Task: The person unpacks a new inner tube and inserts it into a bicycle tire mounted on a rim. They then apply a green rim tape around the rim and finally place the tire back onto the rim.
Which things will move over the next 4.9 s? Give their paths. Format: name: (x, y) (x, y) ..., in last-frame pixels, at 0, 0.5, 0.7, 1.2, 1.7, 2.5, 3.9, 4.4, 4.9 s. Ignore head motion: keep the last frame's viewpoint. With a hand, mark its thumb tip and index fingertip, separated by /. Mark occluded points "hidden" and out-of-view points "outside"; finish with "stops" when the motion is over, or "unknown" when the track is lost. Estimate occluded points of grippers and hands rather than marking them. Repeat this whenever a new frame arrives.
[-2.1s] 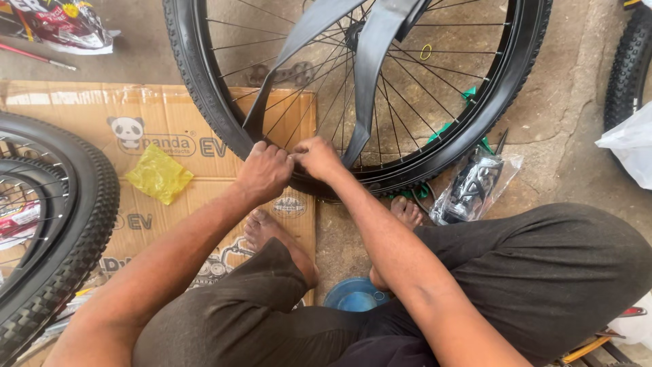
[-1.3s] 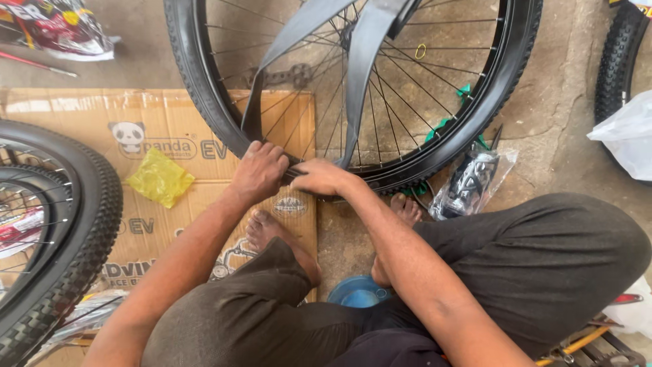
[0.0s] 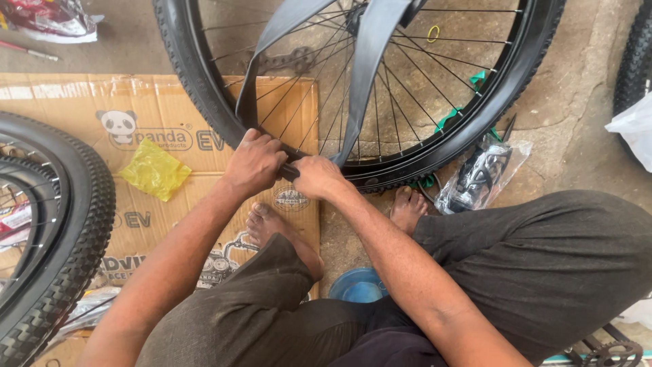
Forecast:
gray rubber inner tube: (373, 36) (375, 34) (374, 35) (373, 39) (372, 40) (380, 39) (380, 5) (383, 4) (381, 14)
left hand: (279, 169)/(277, 165) (280, 173)/(277, 169) (282, 176)/(277, 172) (283, 172)/(281, 168) (275, 178)/(276, 171) (280, 169)/(280, 166) (299, 169)/(306, 160) stops
right hand: (298, 179)/(293, 176) (300, 182)/(292, 171) (299, 185)/(293, 182) (300, 185)/(296, 178) (297, 192)/(297, 176) (304, 176)/(300, 169) (322, 133)/(316, 123) (311, 141)/(311, 142) (312, 140)/(309, 139)

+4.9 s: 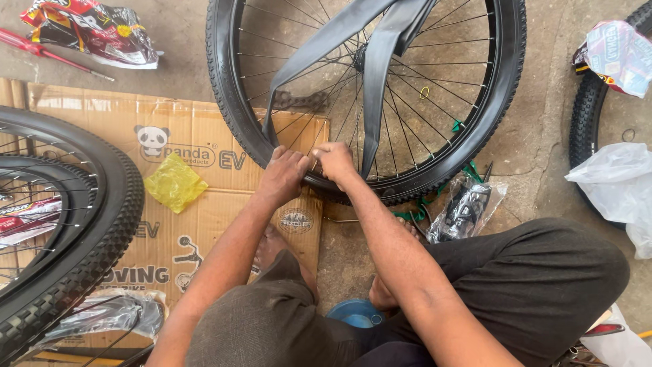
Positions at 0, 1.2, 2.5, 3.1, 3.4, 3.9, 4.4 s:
spoked bicycle wheel with black tire: (364, 59) (361, 66) (357, 68) stops
gray rubber inner tube: (379, 51) (376, 58) (373, 60) (373, 64) stops

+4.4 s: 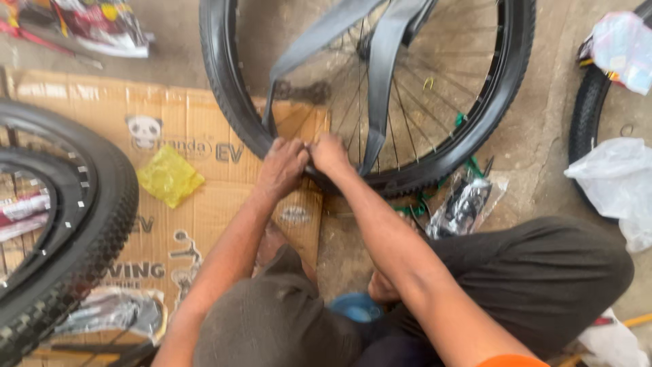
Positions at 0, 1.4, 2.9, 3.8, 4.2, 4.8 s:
right hand: (310, 142)/(316, 145) (330, 143)/(321, 148) (315, 158)/(319, 162) (312, 162)/(308, 160) (310, 156)/(309, 154) (310, 157)/(311, 154)

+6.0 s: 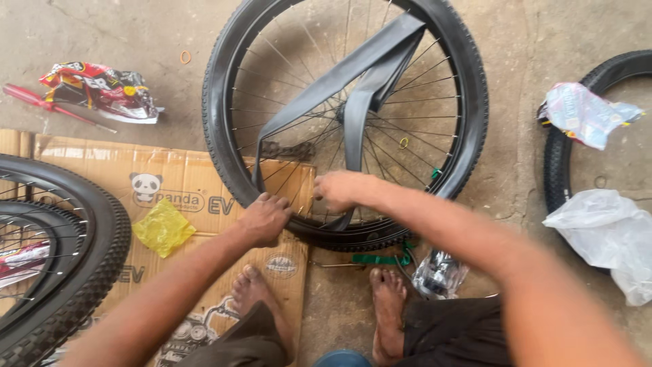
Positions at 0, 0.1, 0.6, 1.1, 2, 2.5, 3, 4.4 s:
spoked bicycle wheel with black tire: (346, 114) (347, 112) (358, 123) (355, 126) (356, 132) stops
gray rubber inner tube: (360, 100) (360, 96) (360, 101) (373, 114) (415, 140) (414, 145) (410, 142) (481, 138)
left hand: (275, 231)/(286, 214) (273, 233)/(283, 213) (325, 297)/(343, 254) (335, 262)/(341, 234) (298, 239)/(304, 235) (320, 251)/(316, 248) (309, 271)/(319, 237) (308, 247)/(313, 242)
right hand: (329, 207)/(314, 198) (349, 200)/(335, 197) (350, 213)/(346, 201) (384, 184)/(372, 181) (347, 255)/(335, 254) (327, 258)/(325, 249) (394, 189)/(386, 166) (341, 257)/(339, 245)

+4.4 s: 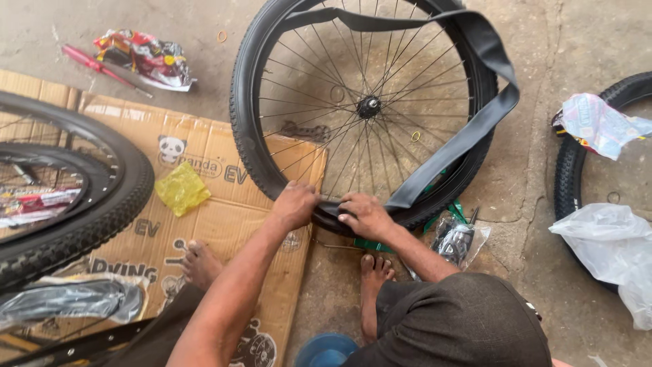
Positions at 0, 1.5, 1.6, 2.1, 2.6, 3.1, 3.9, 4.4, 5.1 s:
gray rubber inner tube: (489, 114) (494, 123) (497, 122) (490, 150) (490, 163) (491, 134) (483, 142) (471, 143) (471, 122)
left hand: (312, 208)/(317, 204) (308, 201)/(306, 193) (316, 209)/(320, 195) (307, 216)/(329, 187) (312, 215)/(325, 194) (299, 193)/(310, 184) (318, 211)/(317, 203) (289, 200)/(297, 187) (303, 200)/(304, 196)
right hand: (341, 219)/(341, 209) (320, 214)/(327, 201) (324, 207)/(325, 194) (379, 179)/(369, 175) (345, 211)/(343, 196) (346, 214)/(348, 202) (333, 225)/(335, 211) (369, 210)/(360, 198) (324, 220)/(324, 207)

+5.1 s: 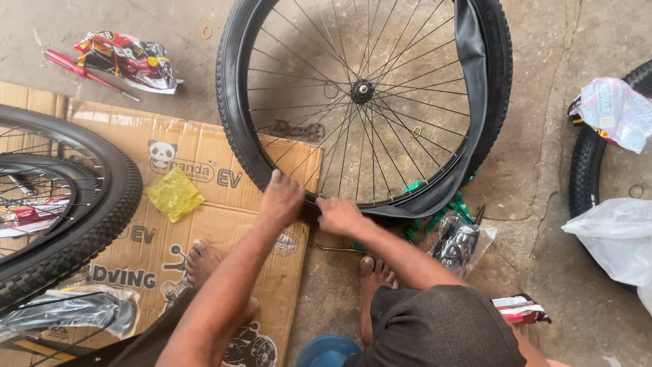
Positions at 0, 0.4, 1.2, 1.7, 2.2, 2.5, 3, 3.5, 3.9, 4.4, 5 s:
spoked bicycle wheel with black tire: (362, 92) (362, 92) (364, 95) (364, 95) (365, 96) (364, 96) (365, 98) (366, 100) (362, 101) (367, 104) (368, 104)
gray rubber inner tube: (476, 112) (473, 119) (465, 143) (459, 149) (461, 141) (458, 151) (426, 183) (414, 193) (347, 208) hidden hidden
left hand: (298, 201)/(300, 196) (283, 198)/(290, 184) (298, 208)/(304, 203) (293, 210)/(305, 198) (299, 206)/(303, 206) (275, 193)/(285, 185) (303, 219)/(308, 205) (319, 213)/(320, 210) (309, 235)/(328, 195) (320, 223)/(331, 210) (297, 183)/(270, 168)
right hand: (322, 220)/(322, 206) (366, 222)/(350, 208) (333, 221)/(329, 209) (345, 193)/(340, 190) (329, 222)/(334, 219) (364, 210)/(357, 199) (355, 210)/(341, 210) (332, 223)/(329, 208) (358, 223)/(354, 212) (344, 217)/(340, 210) (342, 229)/(343, 216)

